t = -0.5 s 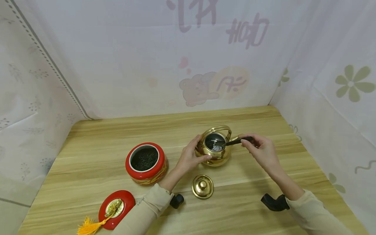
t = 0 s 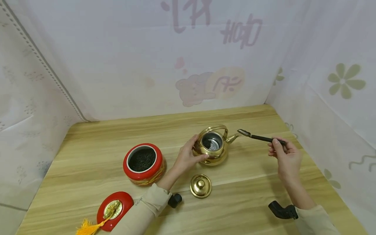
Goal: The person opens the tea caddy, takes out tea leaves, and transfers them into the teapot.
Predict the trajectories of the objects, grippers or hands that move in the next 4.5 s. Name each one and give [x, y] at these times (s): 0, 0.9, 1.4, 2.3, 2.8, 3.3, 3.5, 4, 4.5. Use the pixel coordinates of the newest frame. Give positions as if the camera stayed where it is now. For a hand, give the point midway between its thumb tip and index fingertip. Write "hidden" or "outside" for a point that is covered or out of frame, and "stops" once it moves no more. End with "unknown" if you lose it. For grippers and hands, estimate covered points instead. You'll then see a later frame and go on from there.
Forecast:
dark tea scoop: [261, 138] [257, 149] [252, 153] stops
right hand: [269, 140] [259, 154] [255, 163] [254, 158] [240, 154] [223, 162] [216, 168] [201, 183] [196, 187]

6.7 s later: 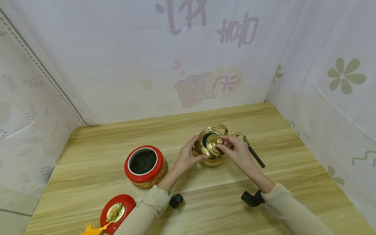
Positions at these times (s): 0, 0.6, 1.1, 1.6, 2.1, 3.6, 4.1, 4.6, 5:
left hand: [199, 146] [199, 146] [199, 146] [199, 146] [199, 146] [197, 147] [190, 160] [159, 177] [128, 189]
right hand: [215, 143] [210, 139] [209, 138] [208, 138] [208, 138] [213, 141] [206, 147] [186, 149] [172, 153]

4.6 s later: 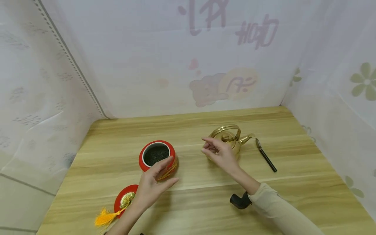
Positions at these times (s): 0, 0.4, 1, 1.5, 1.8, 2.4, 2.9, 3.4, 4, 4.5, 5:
red tea caddy lid with yellow tassel: [128, 200] [128, 200] [128, 200] [128, 200] [131, 200] [130, 201] [131, 200] [131, 201] [132, 200] [131, 189] [132, 173]
left hand: [171, 169] [141, 178] [128, 191] [128, 195] [127, 196] [126, 199] [126, 200] [125, 200] [126, 199] [124, 189] [126, 172]
right hand: [198, 146] [184, 149] [169, 153] [165, 153] stops

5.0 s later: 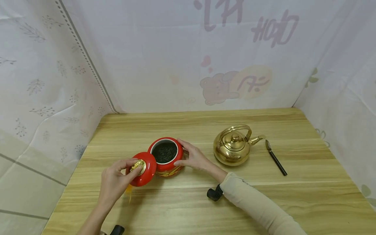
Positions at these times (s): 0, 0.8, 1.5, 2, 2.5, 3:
red tea caddy lid with yellow tassel: [141, 168] [161, 150] [166, 149] stops
left hand: [134, 167] [154, 148] [160, 147] stops

